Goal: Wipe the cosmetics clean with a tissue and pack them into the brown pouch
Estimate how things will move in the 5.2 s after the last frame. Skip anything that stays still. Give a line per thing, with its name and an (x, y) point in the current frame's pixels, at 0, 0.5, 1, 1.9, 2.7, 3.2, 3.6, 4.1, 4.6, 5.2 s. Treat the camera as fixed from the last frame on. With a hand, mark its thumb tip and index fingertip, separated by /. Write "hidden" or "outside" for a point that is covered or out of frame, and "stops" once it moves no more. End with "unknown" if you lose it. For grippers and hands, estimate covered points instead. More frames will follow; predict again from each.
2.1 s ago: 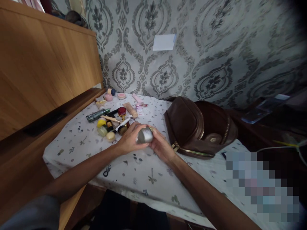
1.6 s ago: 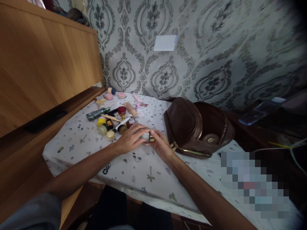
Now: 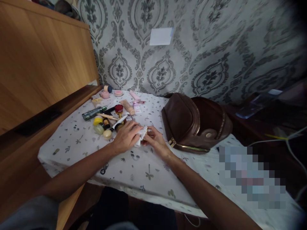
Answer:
frosted bottle with gold collar: (145, 135) (135, 140) (144, 127) (144, 131) (144, 131) (142, 131) (145, 133) (148, 129) (147, 127) (218, 102)
white tissue: (141, 135) (133, 130) (133, 133) (138, 132) (135, 131) (132, 131) (136, 135) (138, 132) (133, 132) (172, 129)
left hand: (138, 133)/(143, 130) (136, 125)/(137, 127) (139, 133)/(141, 129) (143, 135)/(144, 122) (143, 134)/(143, 126) (144, 139)/(143, 125) (143, 136)/(147, 125) (144, 137)/(143, 117) (145, 134)/(143, 128) (179, 130)/(183, 125)
right hand: (141, 134)/(143, 131) (138, 147)/(136, 132) (150, 127)/(148, 128) (144, 131)/(146, 132) (141, 135)/(143, 132) (148, 130)/(145, 128) (146, 130)/(149, 133) (152, 125)/(150, 125) (144, 132)/(153, 125) (219, 107)/(225, 102)

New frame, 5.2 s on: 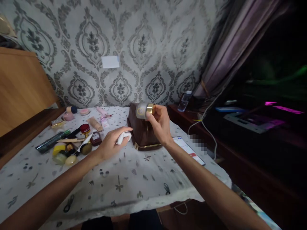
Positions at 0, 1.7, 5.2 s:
white tissue: (124, 137) (141, 135) (141, 134)
left hand: (128, 136)/(133, 131) (142, 132)/(146, 125) (143, 132)/(146, 123)
right hand: (145, 114)/(150, 109) (138, 120)/(140, 119) (148, 127)/(146, 126)

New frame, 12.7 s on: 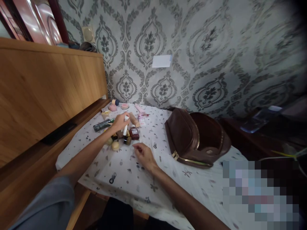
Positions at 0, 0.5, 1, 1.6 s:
white tissue: (127, 118) (122, 102) (123, 108) hidden
left hand: (129, 120)/(130, 119) (126, 104)/(125, 105) (126, 111)/(127, 114) (133, 118)/(135, 119)

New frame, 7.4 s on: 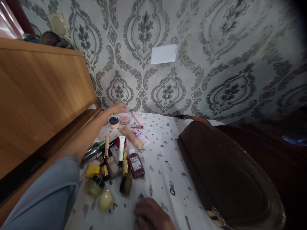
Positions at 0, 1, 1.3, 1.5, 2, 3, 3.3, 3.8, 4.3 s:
white tissue: hidden hidden (151, 132) (165, 197) (178, 223) (156, 201) (151, 202) (162, 202) (156, 204)
round pink blush compact: (125, 119) (145, 131) (152, 135) (174, 197) (171, 210) (169, 191) (164, 189) (169, 197) (163, 206)
left hand: (127, 112)/(127, 110) (135, 118)/(133, 114) (158, 139)/(159, 128) (178, 210)/(182, 179) (175, 218)/(179, 205) (174, 217)/(159, 171) (166, 203)/(156, 170) (167, 215)/(168, 182) (161, 202)/(166, 183)
right hand: (140, 219)/(129, 214) (139, 221)/(133, 220) (162, 194)/(148, 183) (172, 183)/(157, 187) (171, 189)/(163, 191) (182, 198)/(173, 190) (182, 208)/(174, 191) (173, 212)/(170, 187) (156, 229)/(159, 188)

